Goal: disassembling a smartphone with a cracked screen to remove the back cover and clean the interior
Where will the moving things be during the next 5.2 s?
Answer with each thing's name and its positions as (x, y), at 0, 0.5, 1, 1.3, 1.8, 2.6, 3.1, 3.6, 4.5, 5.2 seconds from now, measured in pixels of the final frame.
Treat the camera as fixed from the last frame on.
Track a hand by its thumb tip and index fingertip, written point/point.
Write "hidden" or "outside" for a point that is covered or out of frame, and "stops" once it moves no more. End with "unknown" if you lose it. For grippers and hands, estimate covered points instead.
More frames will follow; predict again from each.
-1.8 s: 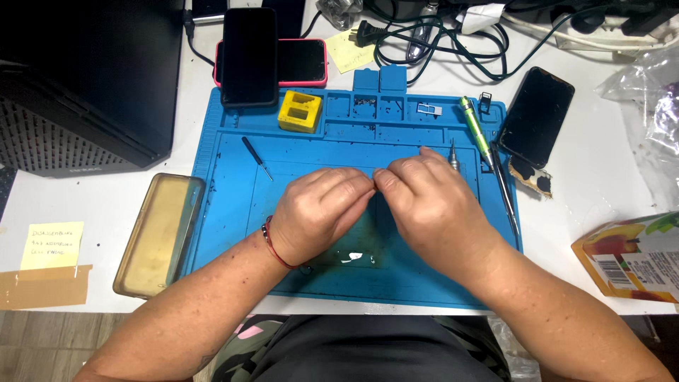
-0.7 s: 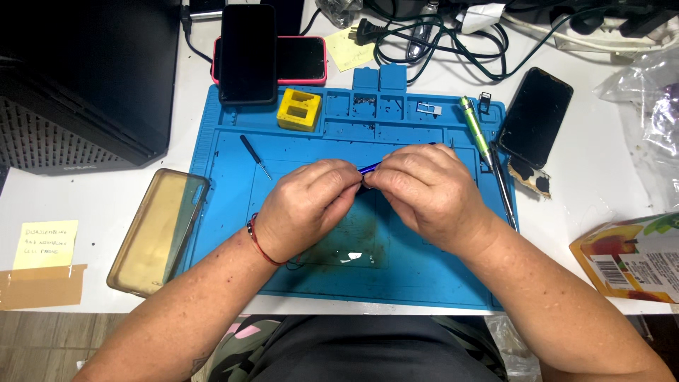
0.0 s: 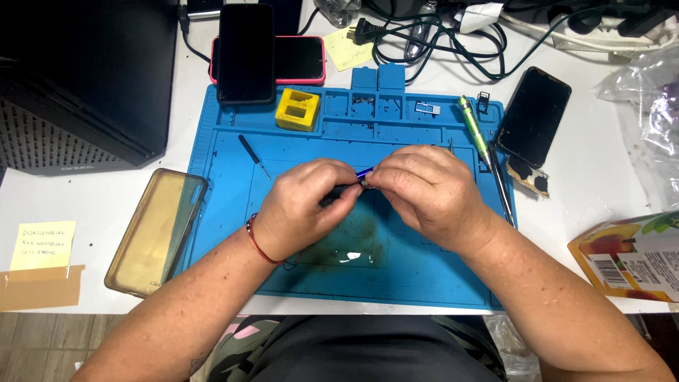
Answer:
blue-purple smartphone: (364, 173) (360, 173) (362, 174) (361, 170) (358, 182) (352, 181) (351, 180) (352, 184) (352, 183) (351, 172)
left hand: (356, 186)/(357, 183) (346, 178)/(348, 176) (347, 178)/(351, 178) (346, 176)/(358, 167) (347, 184)/(361, 174) (368, 197)/(358, 173) (364, 195)/(356, 174) (347, 192)/(354, 176) (348, 194)/(354, 177) (338, 183)/(350, 166)
right hand: (373, 180)/(368, 181) (372, 182)/(369, 183) (369, 180)/(370, 182) (360, 180)/(367, 182) (355, 183)/(358, 184) (354, 187)/(366, 189) (363, 182)/(364, 184) (362, 182)/(368, 185) (358, 175)/(361, 179) (360, 174)/(360, 178)

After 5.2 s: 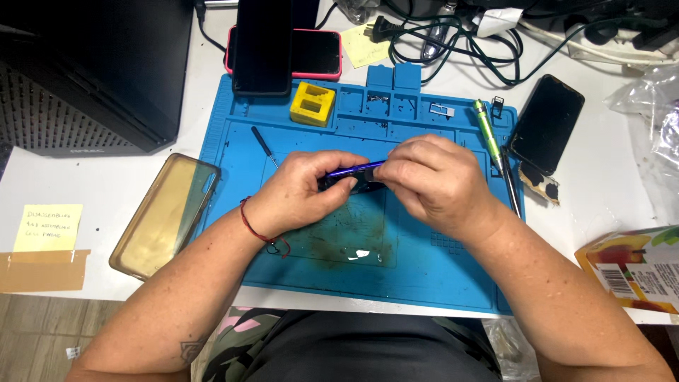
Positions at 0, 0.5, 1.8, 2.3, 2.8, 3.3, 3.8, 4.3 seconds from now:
blue-purple smartphone: (366, 169) (363, 171) (361, 178) (364, 174) (360, 173) (347, 183) (349, 175) (351, 176)
translucent plastic pry pick: (370, 175) (366, 180) (356, 189) (355, 186) (355, 184) (357, 184) stops
left hand: (352, 179)/(364, 162) (352, 181)/(366, 164) (352, 189)/(371, 174) (349, 186)/(371, 171) (348, 187)/(374, 135) (349, 192)/(371, 139) (342, 190)/(351, 179) (348, 185)/(365, 173)
right hand: (376, 171)/(375, 175) (369, 178)/(374, 184) (361, 186)/(365, 191) (356, 179)/(371, 191) (358, 174)/(369, 185) (356, 182)/(363, 187) (357, 172)/(365, 176) (364, 179)/(361, 178)

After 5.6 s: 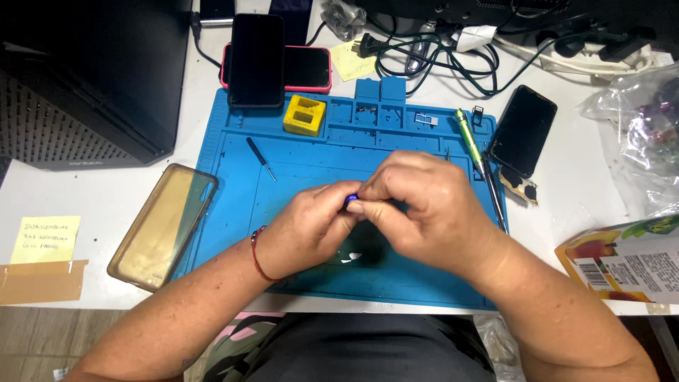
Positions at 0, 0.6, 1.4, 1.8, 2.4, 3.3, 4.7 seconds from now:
blue-purple smartphone: (351, 199) (373, 194) (364, 201) (366, 204) (350, 197) (347, 193) (360, 207)
translucent plastic pry pick: hidden hidden (408, 179) (413, 184) (393, 181) (392, 180) hidden
left hand: (360, 208)/(370, 192) (385, 197)/(401, 178) (388, 212)/(374, 184) (390, 204)/(384, 189) (380, 198)/(369, 177) (379, 207)/(363, 185) (394, 207)/(397, 185)
right hand: (352, 197)/(366, 207) (393, 190)/(404, 180) (413, 182)/(407, 171) (419, 175)/(409, 179) (391, 188)/(401, 191) (391, 185)/(401, 186) (405, 191)/(415, 203)

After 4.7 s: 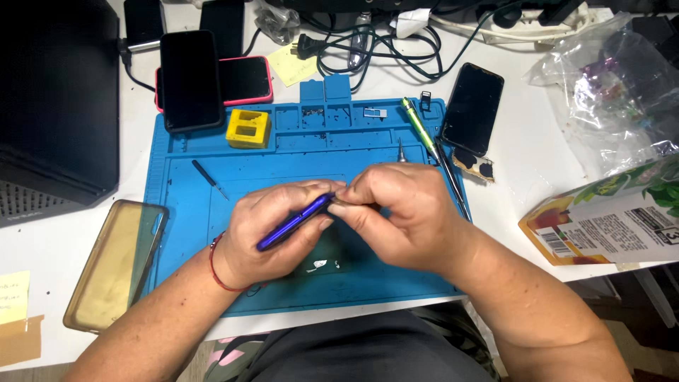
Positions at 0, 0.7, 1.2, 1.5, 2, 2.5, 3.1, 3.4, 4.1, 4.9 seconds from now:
blue-purple smartphone: (296, 222) (290, 222) (295, 209) (296, 219) (293, 219) (318, 211) (315, 212) stops
translucent plastic pry pick: hidden hidden (334, 199) (316, 229) (329, 204) (327, 214) (326, 225) (324, 227) (314, 229) (304, 232)
left hand: (332, 215)/(330, 193) (322, 231)/(334, 194) (304, 235)/(324, 180) (295, 239)/(305, 208) (269, 239)/(271, 225) (305, 224)/(315, 209) (302, 219)/(312, 211) stops
right hand: (334, 199)/(346, 210) (332, 218)/(350, 207) (337, 202)/(350, 197) (317, 229)/(331, 228) (330, 205)/(331, 194) (353, 217)/(344, 209) (331, 224)/(333, 228) (329, 227)/(330, 230) (321, 225)/(319, 227) (313, 231)/(315, 234)

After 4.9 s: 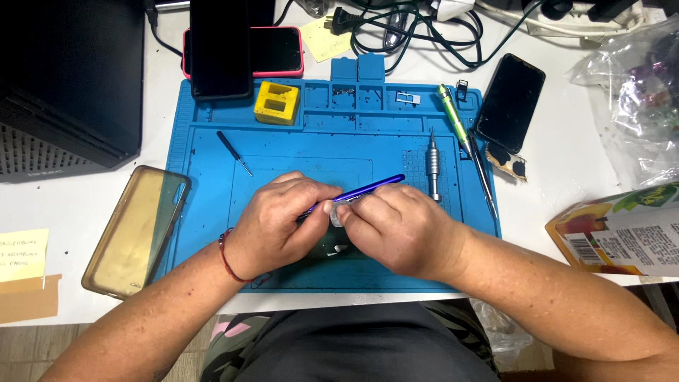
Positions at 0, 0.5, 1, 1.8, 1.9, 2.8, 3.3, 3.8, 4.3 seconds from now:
blue-purple smartphone: (346, 196) (343, 193) (347, 198) (329, 212) (326, 212) (350, 194) (343, 192) (331, 200) (358, 178)
translucent plastic pry pick: (335, 213) (338, 209) (343, 213) hidden hidden (363, 205) (356, 199) (351, 191) (376, 184)
left hand: (331, 203)/(344, 195) (343, 224)/(342, 189) (349, 232)/(344, 197) (334, 216)/(346, 182) (335, 214)/(343, 185) (335, 212)/(341, 211) (333, 209)/(334, 215) (336, 202)/(344, 196) (345, 183)/(366, 178)
right hand: (344, 213)/(346, 217) (340, 207)/(348, 208) (345, 212)/(350, 215) (335, 207)/(347, 213) (333, 206)/(345, 211) (364, 195)/(372, 204) (366, 187)/(375, 207) (361, 184)/(368, 188) (381, 182)/(374, 182)

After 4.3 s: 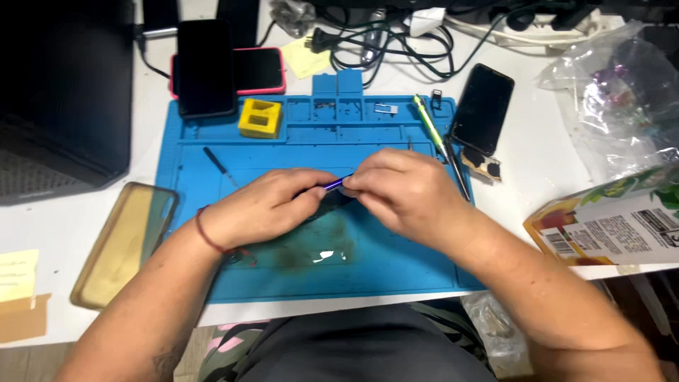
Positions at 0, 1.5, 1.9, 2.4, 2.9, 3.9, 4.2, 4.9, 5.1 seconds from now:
blue-purple smartphone: (333, 185) (314, 225) (314, 235) (319, 220) stops
translucent plastic pry pick: (349, 189) (338, 180) (349, 202) (340, 225) (346, 243) (350, 239) (352, 246) (341, 254) (345, 254)
left hand: (320, 189)/(342, 185) (318, 164)/(334, 154) (308, 162)/(313, 169) (300, 148)/(300, 163) (302, 148)/(299, 162) stops
right hand: (354, 187)/(347, 188) (348, 187)/(332, 177) (353, 200)/(339, 184) (343, 231)/(336, 203) (346, 245)/(340, 233) (350, 240)/(344, 226) (353, 248)/(345, 234) (341, 249)/(336, 245) (343, 246)/(341, 240)

